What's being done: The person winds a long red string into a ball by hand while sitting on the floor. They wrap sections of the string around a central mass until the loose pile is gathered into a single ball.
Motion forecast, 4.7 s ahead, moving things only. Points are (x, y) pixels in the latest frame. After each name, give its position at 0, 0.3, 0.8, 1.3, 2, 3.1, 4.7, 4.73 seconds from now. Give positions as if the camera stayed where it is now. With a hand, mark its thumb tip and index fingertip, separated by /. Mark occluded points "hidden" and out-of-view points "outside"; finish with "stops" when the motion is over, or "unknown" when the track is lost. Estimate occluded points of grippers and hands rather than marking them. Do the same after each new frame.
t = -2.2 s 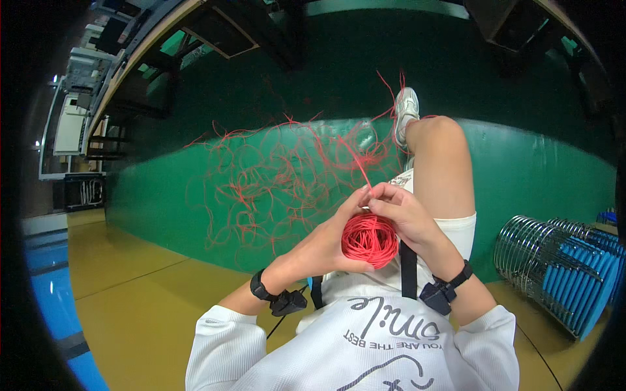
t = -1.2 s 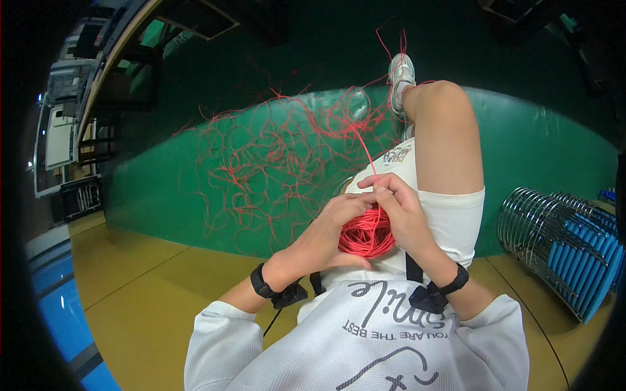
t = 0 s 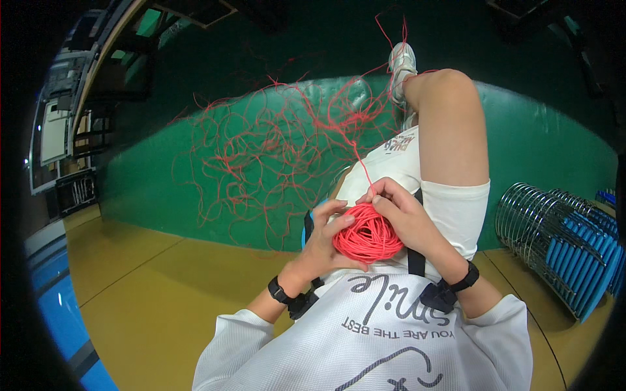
red string ball: (368, 233) (364, 227) (366, 214) (359, 208) (358, 203) (351, 205) (359, 245) (359, 245)
loose tangled red string: (349, 122) (345, 119) (350, 111) (335, 120) (338, 113) (350, 115) (354, 130) (354, 129)
left hand: (367, 272)/(352, 217) (362, 276)/(348, 201) (356, 234)/(356, 219) (319, 205)/(356, 199) (357, 211)/(347, 178) (353, 220)/(336, 180) (347, 263)/(364, 245) (346, 264)/(364, 245)
right hand: (374, 197)/(369, 200) (370, 191)/(363, 194) (379, 183)/(373, 181) (361, 236)/(359, 227) (373, 163)/(371, 174) (371, 161)/(360, 175) (351, 205)/(354, 209) (352, 204)/(354, 208)

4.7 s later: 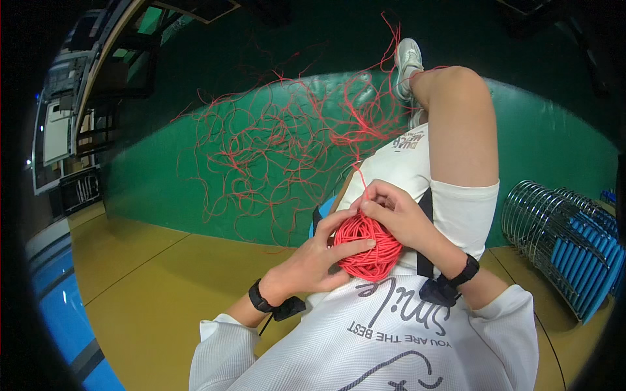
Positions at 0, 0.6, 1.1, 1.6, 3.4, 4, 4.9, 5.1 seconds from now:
red string ball: (368, 245) (362, 228) (351, 210) (351, 203) (353, 194) (355, 195) (363, 206) (362, 207)
loose tangled red string: (364, 127) (362, 122) (359, 124) (359, 122) (357, 110) (359, 113) (366, 118) (367, 115)
left hand: (355, 264)/(373, 246) (362, 241)/(343, 200) (347, 212)/(335, 187) (344, 200)/(340, 179) (356, 213)/(326, 166) (346, 219)/(327, 166) (367, 234)/(334, 174) (367, 239)/(332, 172)
right hand: (362, 204)/(363, 207) (372, 194)/(371, 194) (360, 170)/(362, 181) (353, 176)/(357, 172) (364, 168)/(346, 155) (368, 156)/(358, 151) (370, 158)/(359, 164) (378, 148)/(369, 160)

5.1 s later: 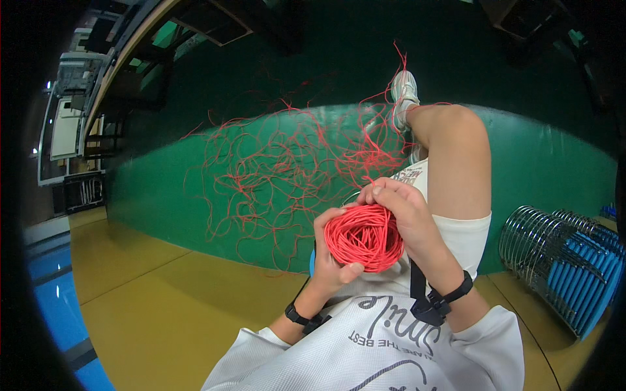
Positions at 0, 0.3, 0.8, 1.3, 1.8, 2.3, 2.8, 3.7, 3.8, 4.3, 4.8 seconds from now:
red string ball: (363, 238) (363, 242) (368, 262) (372, 256) (362, 253) (365, 255) (366, 255) (364, 249) (363, 246) (364, 239) (362, 214)
loose tangled red string: (370, 156) (368, 155) (373, 162) (381, 164) (372, 166) (365, 173) (364, 176) (365, 174) (363, 173) (363, 168) (352, 164)
left hand: (366, 265)/(337, 205) (363, 272)/(339, 210) (372, 305)/(358, 248) (362, 289)/(364, 246) (351, 271)/(348, 225) (366, 258)/(364, 219) (364, 273)/(358, 220) (366, 256)/(367, 209) (364, 247)/(366, 207) (358, 234)/(359, 204) (336, 199)/(352, 189)
right hand: (378, 186)/(370, 196) (372, 193)/(365, 204) (376, 222)/(355, 222) (378, 239)/(365, 230) (365, 253)/(368, 227) (363, 268)/(378, 217) (376, 262)/(384, 226) (366, 253)/(373, 208) (365, 246)/(373, 203) (363, 248)/(374, 207) (371, 242)/(382, 229)

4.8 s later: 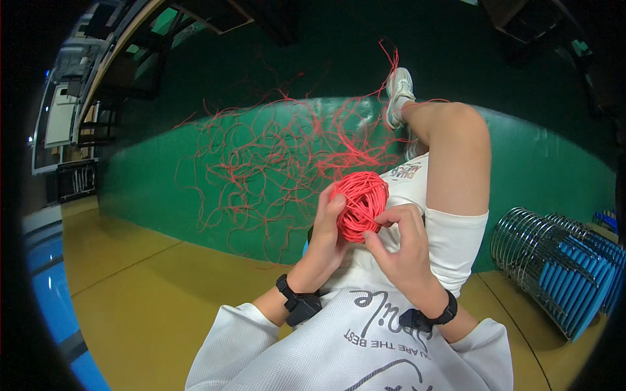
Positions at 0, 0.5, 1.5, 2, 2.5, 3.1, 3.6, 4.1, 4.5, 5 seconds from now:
red string ball: (360, 205) (360, 197) (364, 203) (368, 220) (376, 248) (372, 246) (372, 249) (377, 271) (377, 278) (363, 284)
loose tangled red string: (352, 154) (352, 151) (353, 156) (354, 157) (369, 169) (375, 161) (375, 162) (372, 175) (375, 175) (366, 186)
left hand: (335, 189)/(350, 180) (337, 183)/(360, 180) (347, 190)/(351, 185) (361, 215)/(354, 190) (377, 284)/(376, 225) (380, 281)/(362, 215) (382, 285)/(364, 221) (379, 297)/(380, 243) (375, 308)/(378, 261) (362, 313)/(365, 286)
right hand: (369, 234)/(381, 220) (373, 220)/(383, 207) (375, 228)/(381, 193) (375, 260)/(380, 256) (381, 244)/(377, 220) (380, 220)/(375, 210) (380, 211)/(376, 210) (378, 234)/(373, 233) (385, 241)/(378, 235) (370, 261)/(365, 256)

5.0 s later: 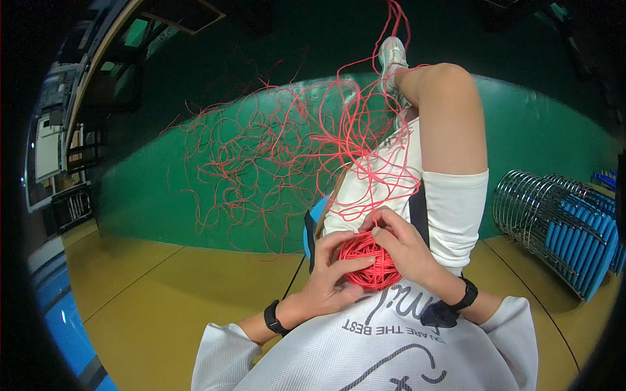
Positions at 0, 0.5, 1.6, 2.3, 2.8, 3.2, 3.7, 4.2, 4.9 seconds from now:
red string ball: (370, 260) (358, 271) (370, 219) (364, 224) (360, 218) (355, 197) (257, 157) (358, 238) (233, 150)
loose tangled red string: (360, 156) (356, 162) (352, 151) (353, 154) (338, 151) (327, 132) (469, 57) (362, 48) (434, 17)
left hand: (373, 291)/(372, 261) (363, 280)/(356, 238) (373, 257)/(377, 209) (368, 263)/(336, 199) (369, 228)/(371, 191) (363, 206)/(360, 164) (264, 161)/(250, 133) (351, 251)/(361, 198) (222, 148)/(230, 127)
right hand: (374, 234)/(368, 230) (361, 259)/(355, 245) (376, 187)/(371, 191) (367, 193)/(358, 194) (354, 201)/(353, 193) (354, 126)/(358, 142) (539, 54)/(536, 62) (394, 27)/(382, 37) outside

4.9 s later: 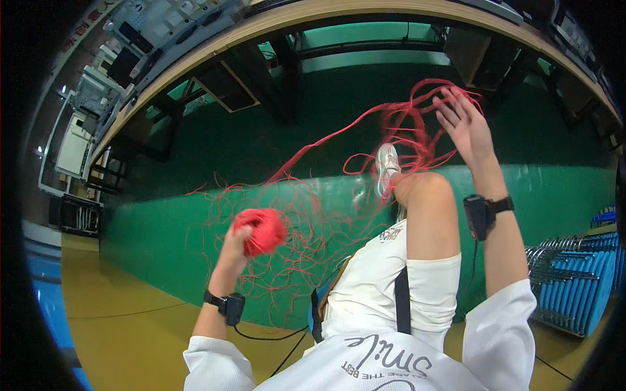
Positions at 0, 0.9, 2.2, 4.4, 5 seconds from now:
red string ball: (259, 232) (346, 363) (364, 361) (382, 330) (366, 298)
loose tangled red string: (416, 132) (351, 106) (328, 99) (319, 192) (366, 220)
left hand: (253, 228)/(258, 213) (329, 380)/(366, 344) (351, 378)/(386, 344) (372, 348)/(397, 309) (364, 308)/(372, 273)
right hand: (464, 95)/(450, 89) (396, 54)/(378, 46) (413, 79)/(404, 88) (408, 124)/(408, 128) (415, 137)/(426, 118)

